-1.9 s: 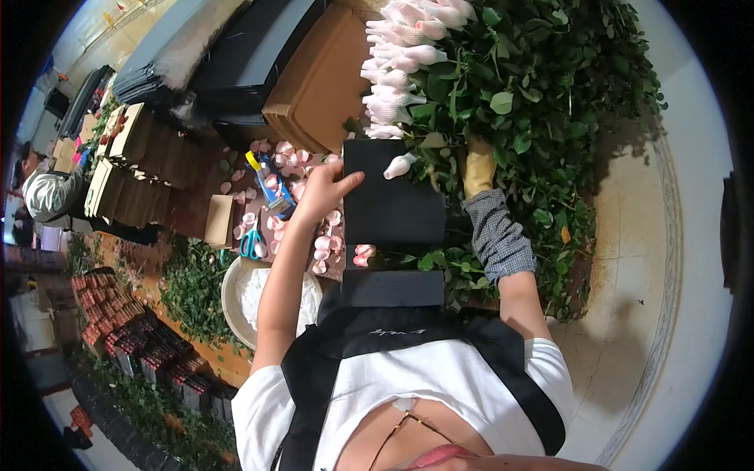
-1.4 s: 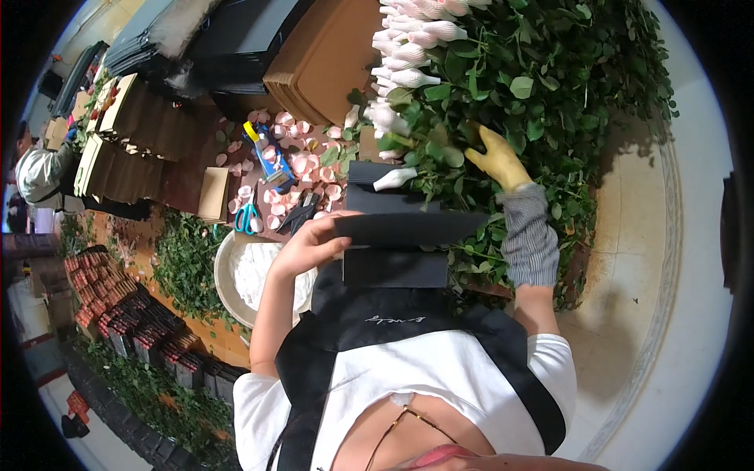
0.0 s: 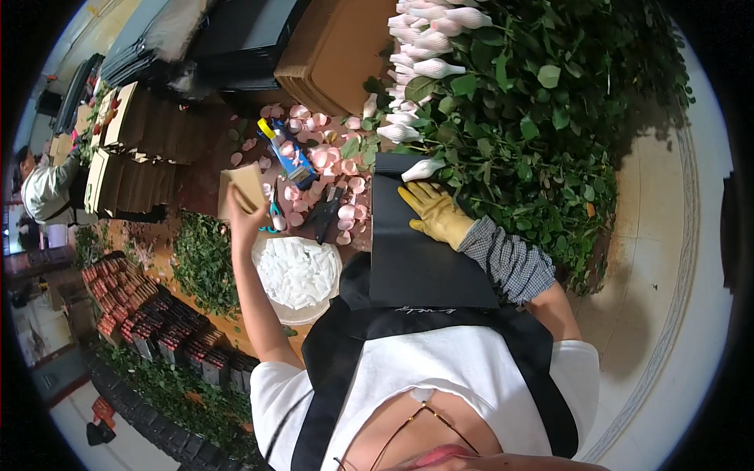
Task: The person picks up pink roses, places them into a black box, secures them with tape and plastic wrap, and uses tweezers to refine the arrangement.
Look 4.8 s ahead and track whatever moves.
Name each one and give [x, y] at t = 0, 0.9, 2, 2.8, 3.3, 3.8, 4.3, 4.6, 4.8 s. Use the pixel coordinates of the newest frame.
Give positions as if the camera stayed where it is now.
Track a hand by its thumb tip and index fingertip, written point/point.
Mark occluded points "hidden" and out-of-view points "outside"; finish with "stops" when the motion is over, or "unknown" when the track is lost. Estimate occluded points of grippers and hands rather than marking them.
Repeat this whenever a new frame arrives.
small brown cardboard piece: [244, 188] [396, 205] [412, 204] [413, 203] [408, 198] [408, 210] [405, 194] stops
long-stemmed pink rose: hidden hidden hidden [518, 108] [534, 124] [527, 171] [488, 246] [477, 241] [438, 232]
white mesh bud sleeve: hidden hidden hidden hidden [412, 137] [407, 197] [398, 232] stops
left hand: [266, 203]/[232, 183] [388, 202]/[372, 201] [395, 224]/[388, 219] [399, 223]/[391, 217] [406, 222]/[402, 212] [407, 222]/[404, 210] [398, 235]/[403, 217] stops
right hand: [413, 224]/[403, 191] [417, 200]/[417, 190] [478, 172]/[472, 167] [521, 103]/[519, 100] [560, 139]/[554, 112] [567, 161]/[566, 141] [497, 244]/[495, 240] [490, 244]/[489, 220] [427, 222]/[430, 204]

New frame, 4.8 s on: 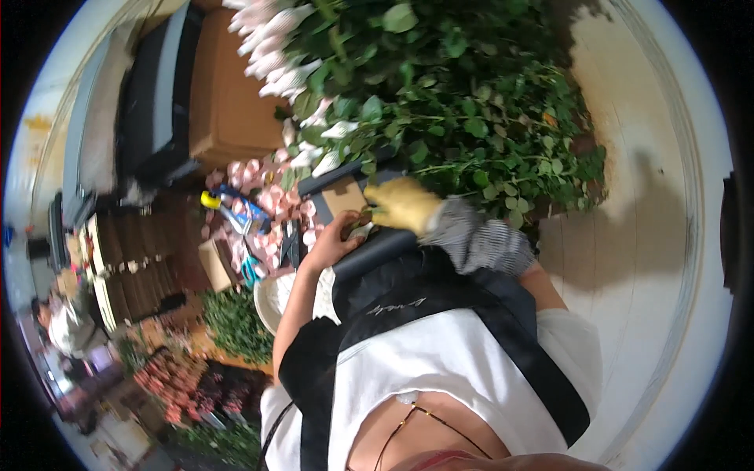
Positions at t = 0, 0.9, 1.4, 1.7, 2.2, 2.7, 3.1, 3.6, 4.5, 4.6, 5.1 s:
long-stemmed pink rose: [395, 219] [420, 211] [419, 206] [413, 203] [412, 206] [411, 202] [414, 202] [415, 206] hidden hidden hidden
long-stemmed pink rose: hidden hidden hidden hidden [425, 100] [415, 74] [425, 127] [435, 176] [410, 202] stops
long-stemmed pink rose: hidden hidden hidden hidden hidden hidden hidden hidden hidden [408, 33] [366, 70]
white mesh bud sleeve: hidden hidden hidden hidden hidden hidden [298, 173] [332, 200] hidden hidden hidden
left hand: [361, 239]/[358, 217] [354, 240]/[360, 212] [349, 235]/[348, 220] [347, 233]/[343, 223] [353, 240]/[347, 224] [349, 235]/[345, 220] [353, 231]/[349, 216] [351, 233]/[348, 221] [337, 245]/[344, 222] [338, 229]/[344, 212] [335, 231]/[344, 211]
right hand: [378, 216]/[374, 198] [532, 151]/[517, 137] [457, 122]/[453, 95] [438, 87]/[430, 83] [434, 113]/[426, 101] [426, 70]/[422, 63] [502, 116]/[482, 106] [491, 172]/[475, 165] [415, 50]/[407, 31] [411, 42]/[400, 29] [380, 63]/[367, 52]

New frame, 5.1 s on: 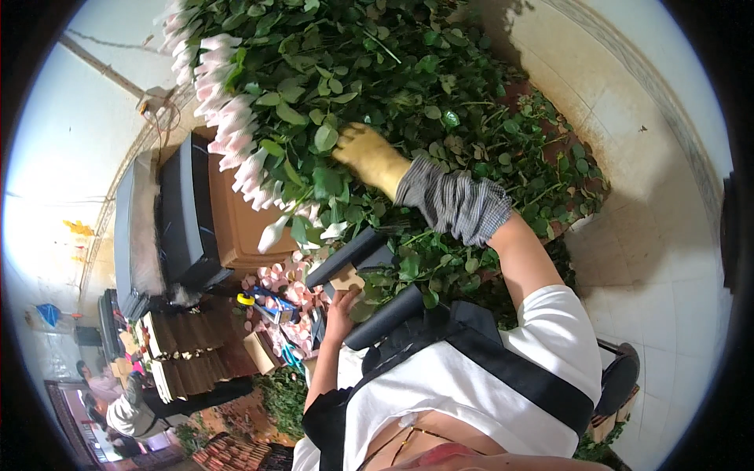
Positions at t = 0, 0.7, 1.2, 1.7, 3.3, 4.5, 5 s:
long-stemmed pink rose: [410, 271] [370, 286] hidden hidden hidden hidden hidden
long-stemmed pink rose: [342, 167] [410, 241] [417, 253] [420, 256] hidden hidden hidden
long-stemmed pink rose: hidden hidden hidden [422, 94] [431, 246] [417, 251] [417, 250]
long-stemmed pink rose: hidden hidden hidden hidden hidden [352, 90] [342, 153]
white mesh bud sleeve: [272, 234] [343, 280] hidden hidden hidden hidden hidden
left hand: [354, 307]/[358, 289] [369, 299]/[369, 288] [352, 306]/[358, 289] [351, 305]/[348, 282] [353, 303]/[347, 285] [347, 307]/[350, 284] [354, 304]/[351, 281]
right hand: [351, 158]/[338, 152] [434, 236]/[415, 239] [442, 255]/[427, 247] [430, 96]/[426, 84] [511, 223]/[497, 208] [362, 91]/[351, 78] [361, 149]/[347, 143]

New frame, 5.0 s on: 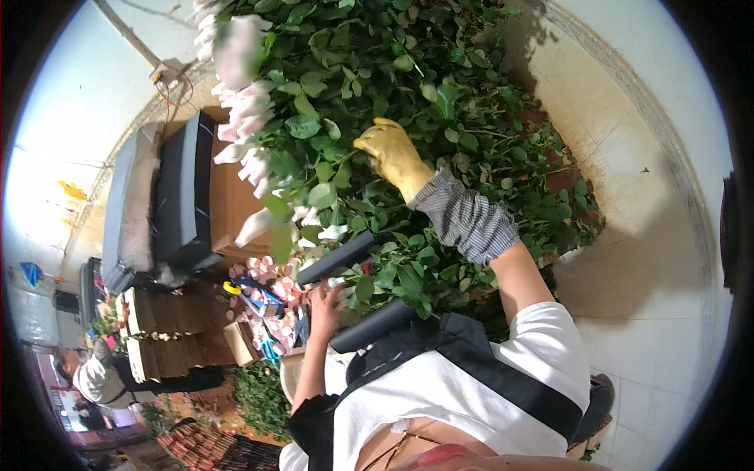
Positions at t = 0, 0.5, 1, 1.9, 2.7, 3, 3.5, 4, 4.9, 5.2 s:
long-stemmed pink rose: hidden hidden hidden hidden [335, 309] [365, 309] stops
long-stemmed pink rose: hidden hidden hidden hidden [310, 304] [310, 304] [310, 304] [344, 302] [356, 299] [356, 299]
long-stemmed pink rose: [410, 261] [409, 253] [416, 259] hidden hidden [349, 279] [349, 279] [349, 279] hidden hidden
long-stemmed pink rose: [351, 155] [469, 130] [450, 166] [411, 252] [362, 259] stops
white mesh bud sleeve: hidden hidden hidden hidden [320, 310] [331, 319] [312, 323] hidden hidden hidden
white mesh bud sleeve: [253, 227] [382, 146] [366, 197] [327, 279] [300, 285] stops
left hand: [340, 307]/[341, 284] [352, 302]/[346, 281] [344, 306]/[343, 283] [349, 305]/[344, 287] [324, 316]/[328, 317] [353, 323]/[350, 326] [322, 328]/[327, 329] [347, 307]/[346, 307] [308, 304]/[314, 305] [329, 293]/[327, 296]
right hand: [371, 154]/[358, 146] [510, 137]/[487, 122] [467, 166]/[455, 157] [434, 246]/[424, 243] [344, 304]/[323, 292] [375, 309]/[378, 302] [380, 308]/[384, 304] [377, 299]/[380, 290] [377, 281]/[375, 273] [370, 275]/[373, 266]

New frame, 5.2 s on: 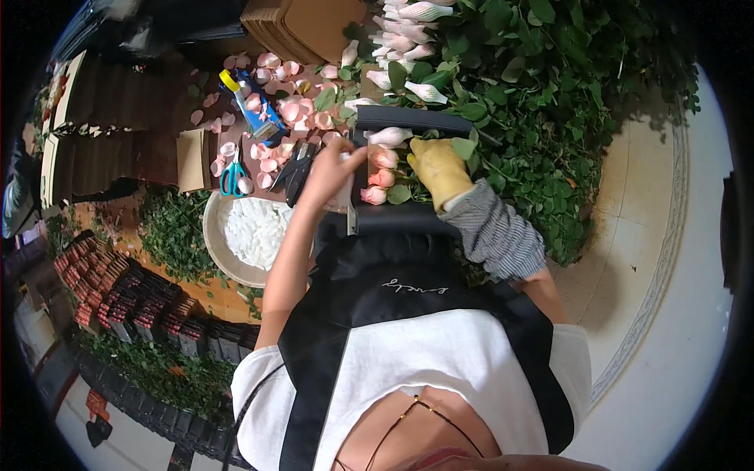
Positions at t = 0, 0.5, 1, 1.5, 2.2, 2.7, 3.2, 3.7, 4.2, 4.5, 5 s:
long-stemmed pink rose: [396, 194] [396, 194] [396, 194] [386, 193] [386, 197] [380, 196] [386, 199] stops
long-stemmed pink rose: [398, 158] [396, 156] [396, 156] [396, 156] [396, 156] [396, 156] [393, 167] [384, 166] stops
long-stemmed pink rose: hidden [389, 138] [390, 139] [390, 139] [390, 139] [390, 139] [390, 139] [393, 148] [388, 151] stops
long-stemmed pink rose: [442, 139] [442, 139] [418, 141] [409, 140] [409, 140] [409, 140] [409, 140] [409, 140] [415, 143] [403, 141] [389, 141]
white mesh bud sleeve: [389, 137] [389, 137] [335, 144] hidden hidden hidden hidden hidden hidden hidden hidden
left hand: [364, 150]/[351, 150] [315, 154]/[314, 157] [326, 159]/[324, 157] [373, 198]/[366, 181] [367, 188]/[363, 188] [412, 210]/[404, 197] [412, 197]/[403, 181] [404, 198]/[397, 189] [398, 160]/[381, 143] [395, 163]/[381, 146] [387, 162]/[376, 145]
right hand: [411, 157]/[419, 150] [415, 149]/[418, 140] [426, 146]/[428, 132] [407, 163]/[405, 145] [416, 176]/[415, 156] [411, 189]/[410, 185] [414, 177]/[409, 164] [418, 165]/[414, 152] [418, 169]/[415, 156] [412, 153]/[409, 132] [398, 163]/[395, 136]

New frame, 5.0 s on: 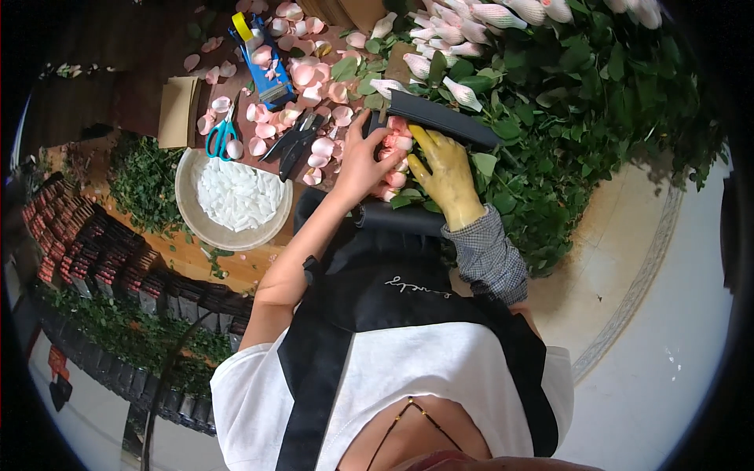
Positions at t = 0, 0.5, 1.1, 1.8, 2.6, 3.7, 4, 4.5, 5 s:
black wrapping sheet: [403, 219] [403, 219] [407, 239] [399, 162] [414, 178] [458, 163] stops
small brown cardboard piece: [178, 112] [178, 112] [178, 112] [177, 104] [376, 156] [400, 150] [423, 146] [421, 152] [421, 152]
long-stemmed pink rose: hidden hidden hidden hidden hidden [534, 114] [495, 216] [462, 204] [465, 211]
left hand: [398, 152]/[389, 131] [404, 191]/[402, 176] [385, 176]/[391, 167] [192, 122]/[150, 112] [376, 151]/[355, 146] [378, 202]/[388, 165] [405, 176]/[397, 168] [381, 201]/[388, 186] [385, 201]/[393, 184]
right hand: [411, 157]/[415, 128] [409, 155]/[411, 125] [446, 283]/[430, 243] [407, 174]/[406, 131] [402, 165]/[409, 136] [542, 132]/[539, 122] [513, 209]/[501, 195] [522, 141]/[529, 124] [557, 152]/[553, 147]

